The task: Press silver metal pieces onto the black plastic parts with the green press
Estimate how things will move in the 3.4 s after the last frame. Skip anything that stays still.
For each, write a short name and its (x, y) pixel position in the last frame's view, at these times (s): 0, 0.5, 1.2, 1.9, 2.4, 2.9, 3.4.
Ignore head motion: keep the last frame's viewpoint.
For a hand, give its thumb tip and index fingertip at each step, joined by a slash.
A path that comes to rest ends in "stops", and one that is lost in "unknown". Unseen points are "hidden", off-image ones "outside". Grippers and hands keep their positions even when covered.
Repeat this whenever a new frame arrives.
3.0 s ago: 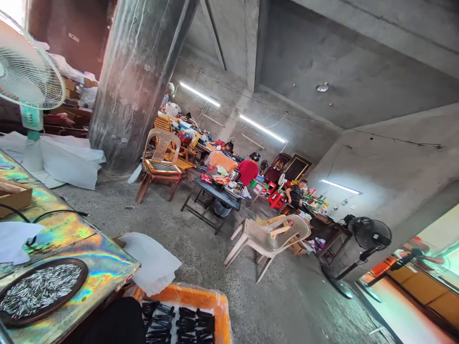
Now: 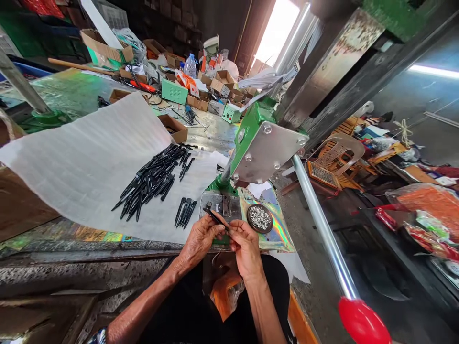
steel press lever with red knob: (328, 239) (328, 239) (327, 239) (326, 237) (294, 224) (282, 217) (284, 215)
black plastic part: (217, 218) (215, 200) (218, 193) (225, 195) (227, 196) stops
left hand: (227, 224)/(226, 224) (221, 204)/(221, 204) (221, 200)/(221, 198) (222, 202)/(225, 202) stops
right hand: (230, 229)/(232, 226) (233, 220)/(235, 214) (339, 244)/(321, 230) (340, 259)/(318, 228) (279, 240)/(278, 233) (264, 231)/(267, 229) (264, 232)/(266, 229)

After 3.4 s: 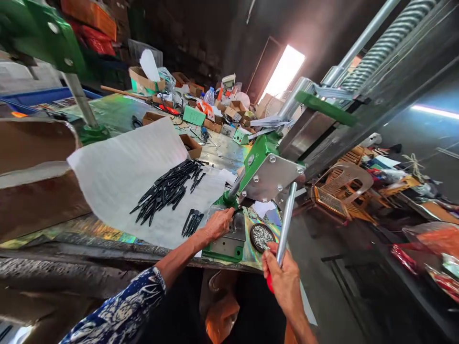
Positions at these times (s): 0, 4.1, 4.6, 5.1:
steel press lever with red knob: (285, 234) (320, 254) stops

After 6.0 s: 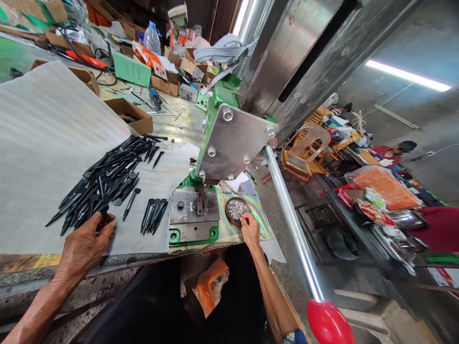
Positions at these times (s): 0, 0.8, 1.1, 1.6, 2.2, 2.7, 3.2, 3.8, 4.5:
steel press lever with red knob: (296, 234) (296, 234) (296, 234) (296, 234) (296, 234) (296, 234) (296, 234) (296, 236) (274, 238)
black plastic part: (104, 219) (160, 226) (170, 232) (173, 233) (168, 225) (168, 211) (186, 191) (191, 191) (199, 194)
small silver metal pin: hidden (201, 228) (185, 240) (188, 243) (189, 234) hidden hidden hidden hidden
left hand: (113, 224)/(113, 220) (167, 227)/(167, 224) (178, 234)/(178, 229) (179, 235)/(181, 231) (178, 234)/(182, 229) (176, 212)/(176, 213) (191, 197)/(192, 199) (195, 199)/(195, 200) (197, 201)/(199, 201)

